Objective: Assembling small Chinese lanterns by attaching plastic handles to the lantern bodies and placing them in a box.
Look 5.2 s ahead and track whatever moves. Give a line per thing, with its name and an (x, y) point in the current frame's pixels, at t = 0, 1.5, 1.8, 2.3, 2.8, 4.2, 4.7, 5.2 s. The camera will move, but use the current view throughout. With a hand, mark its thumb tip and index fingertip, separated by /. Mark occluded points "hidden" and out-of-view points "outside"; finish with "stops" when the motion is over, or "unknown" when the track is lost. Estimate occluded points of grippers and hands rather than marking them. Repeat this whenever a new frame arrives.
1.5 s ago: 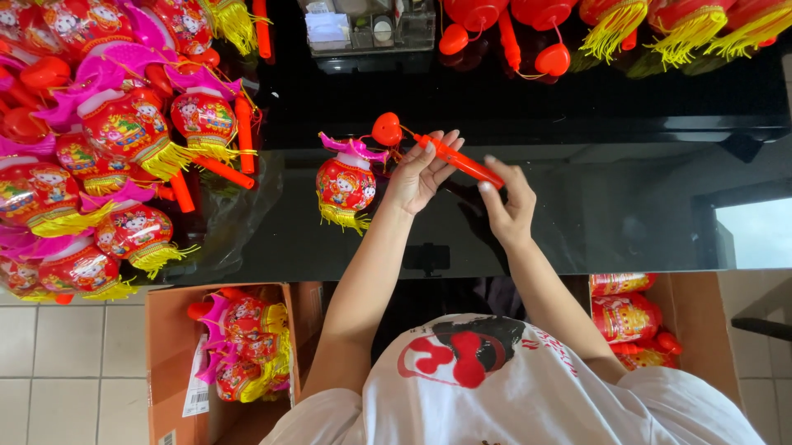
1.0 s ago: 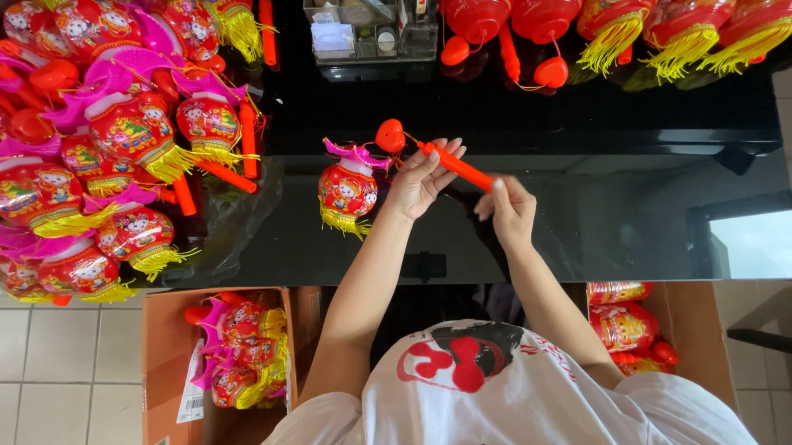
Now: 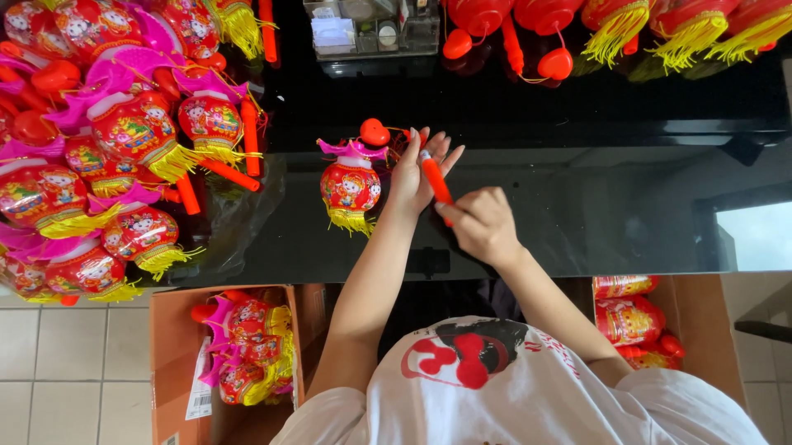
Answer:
red plastic lantern handle: (438, 185) (436, 147) (442, 119) (481, 158) (442, 155) (443, 150) (451, 152) (441, 150)
left hand: (414, 132)/(429, 130) (416, 129)/(428, 128) (429, 133)/(434, 127) (433, 134)/(433, 120) (415, 129)/(420, 119) (417, 132)/(417, 113) (425, 137)/(426, 114) (426, 139)/(426, 117)
right hand: (448, 209)/(442, 210) (430, 160)/(437, 138) (442, 134)/(449, 110) (470, 170)/(472, 144) (455, 169)/(454, 167) (453, 165)/(456, 158) (456, 167)/(464, 155) (459, 160)/(451, 164)

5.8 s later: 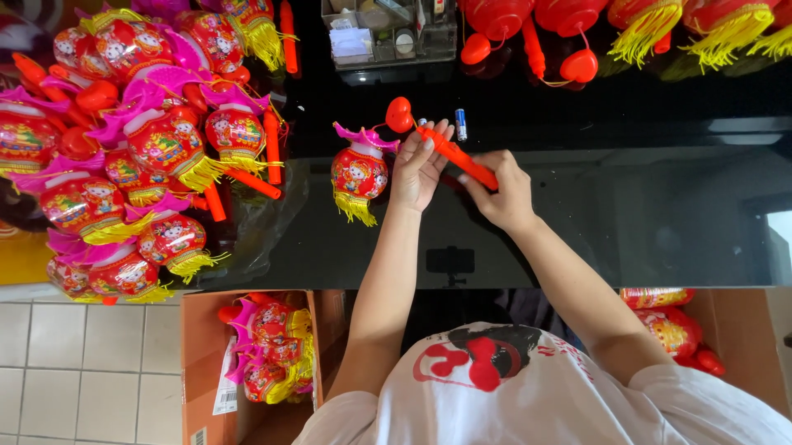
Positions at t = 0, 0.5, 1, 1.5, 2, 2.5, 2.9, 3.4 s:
red lantern with pink roof: (359, 172) (359, 172) (359, 172) (359, 172) (342, 209) (281, 367) (214, 419) (225, 401)
red plastic lantern handle: (463, 161) (465, 160) (462, 159) (460, 162) (469, 178) (345, 236) (223, 371) (230, 382)
left hand: (432, 142)/(431, 123) (433, 141)/(431, 122) (438, 143)/(437, 124) (447, 155)/(444, 131) (425, 243)/(418, 230) (347, 306)/(293, 268) (202, 407)/(209, 404) (236, 374)/(215, 417)
right hand: (465, 175)/(476, 159) (468, 173)/(479, 162) (469, 172)/(474, 165) (479, 169)/(467, 175) (496, 182)/(478, 182) (365, 253)/(329, 241) (247, 364)/(236, 353) (268, 375)/(237, 372)

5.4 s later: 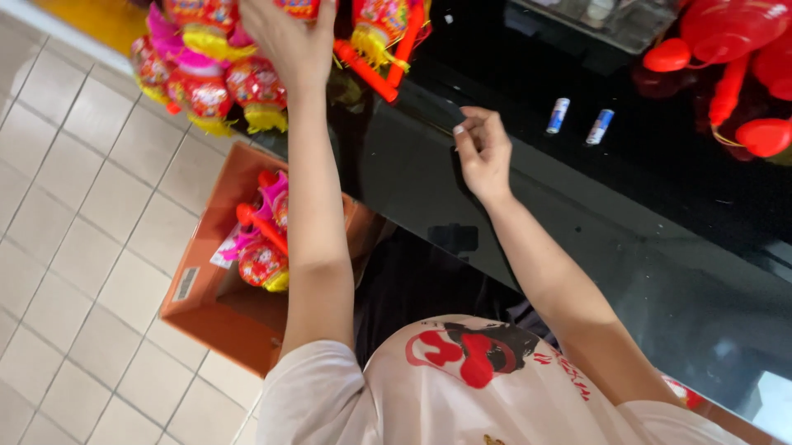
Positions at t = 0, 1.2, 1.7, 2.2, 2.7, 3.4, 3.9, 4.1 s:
red lantern with pink roof and side tassels: hidden hidden hidden outside (464, 34) (557, 206) (616, 208) (622, 196)
right hand: (461, 127)/(465, 113) (459, 131)/(463, 113) (450, 131)/(454, 109) (454, 119)/(458, 104) (493, 129)/(516, 116) (612, 256)/(657, 189) (682, 186)/(674, 161) (688, 163)/(678, 150)

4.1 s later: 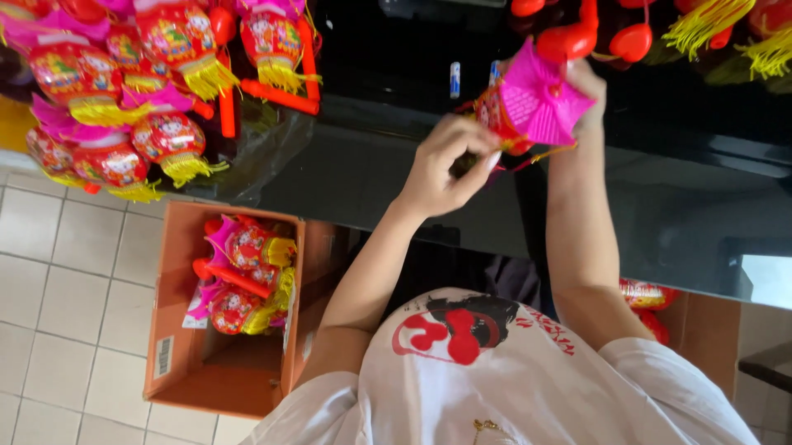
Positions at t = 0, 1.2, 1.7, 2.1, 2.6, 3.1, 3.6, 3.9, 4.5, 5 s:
red lantern with pink roof and side tassels: (522, 109) (544, 112) (543, 119) (528, 131) (527, 126) (525, 127) (508, 123) (478, 122) (436, 125) (433, 122)
red plastic lantern handle: (589, 15) (491, 108) (492, 112) (498, 106) (500, 99) (482, 108) (491, 124) (495, 132) (509, 157) (499, 153)
left hand: (499, 159)/(496, 157) (501, 116)/(506, 107) (471, 148)/(476, 138) (524, 110)/(529, 91) (487, 116)/(492, 108) (475, 131)/(473, 122) (493, 155)/(457, 95) (504, 171)/(418, 94) (437, 156)/(392, 62) (427, 143)/(402, 65)
right hand: (562, 59)/(552, 51) (579, 77)/(551, 66) (591, 86)/(554, 75) (575, 96)/(535, 95) (565, 95)/(538, 90) (576, 98)/(519, 57) (528, 86)/(520, 87) (502, 86)/(493, 77) (504, 126)/(502, 129) (513, 105)/(503, 73)

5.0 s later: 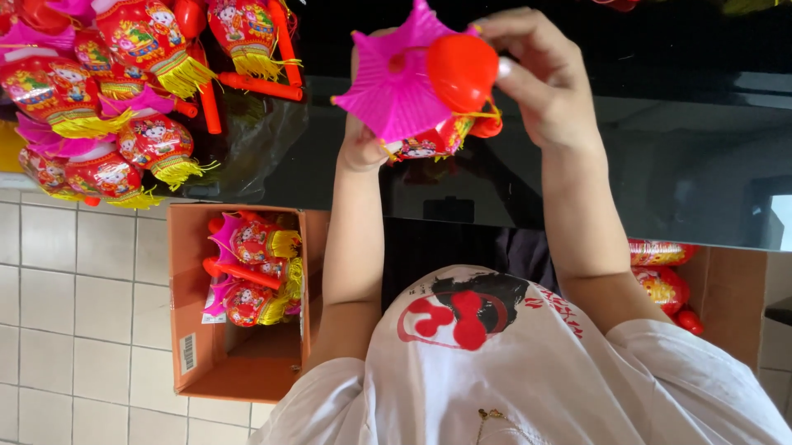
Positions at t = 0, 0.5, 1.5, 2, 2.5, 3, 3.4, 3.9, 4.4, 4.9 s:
red lantern with pink roof and side tassels: (415, 96) (411, 79) (449, 59) (464, 52) (502, 43) (528, 55) (545, 56) (542, 60) (561, 46) (494, 37)
red plastic lantern handle: (488, 124) (472, 117) hidden hidden hidden hidden hidden hidden hidden hidden
left hand: (411, 121)/(374, 38) (411, 108)/(382, 28) (452, 91)/(401, 30) (470, 86)/(417, 49) (439, 74)/(460, 47) (473, 115)/(486, 74) (476, 127)/(487, 139) (475, 169)/(517, 124) (458, 105)/(481, 110) (479, 86)/(486, 85)
right hand: (497, 69)/(484, 32) (499, 64)/(493, 53) (448, 128)/(470, 91) (451, 108)/(515, 49) (474, 89)/(577, 0) (504, 94)/(570, 1) (511, 109)/(569, 26) (564, 170)/(618, 104) (584, 179)/(641, 113) (498, 68)/outside

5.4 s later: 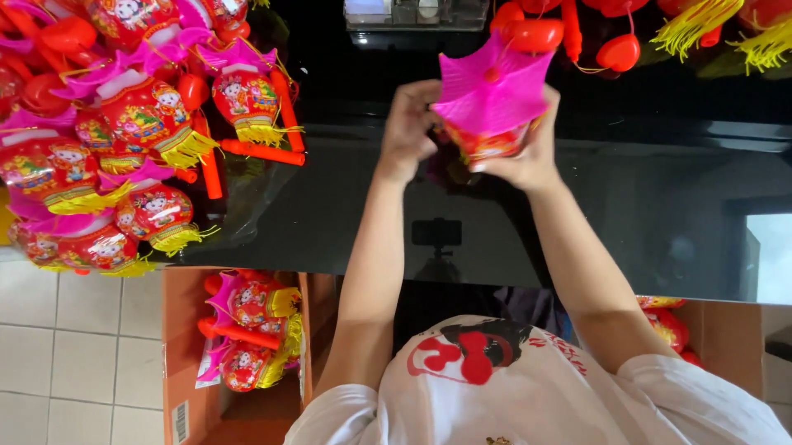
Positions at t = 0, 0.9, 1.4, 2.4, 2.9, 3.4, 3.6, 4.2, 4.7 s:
red lantern with pink roof and side tassels: (490, 114) (417, 111) (397, 94) (366, 115) (309, 124) stops
red plastic lantern handle: hidden (493, 113) (518, 96) (489, 130) (461, 119) (445, 111) stops
left hand: (432, 145)/(433, 87) (393, 130)/(403, 128) (367, 114)/(384, 83) (396, 149)/(350, 139) (447, 90)/(452, 77) (410, 88)/(416, 78) (403, 89)/(411, 78) stops
right hand: (478, 165)/(526, 88) (468, 122)/(477, 119) (521, 100)/(506, 89) (488, 116)/(476, 127) (467, 126)/(454, 127) (463, 127)/(460, 112) (478, 127)/(467, 108) (474, 127)/(472, 112) (467, 130)/(457, 114)

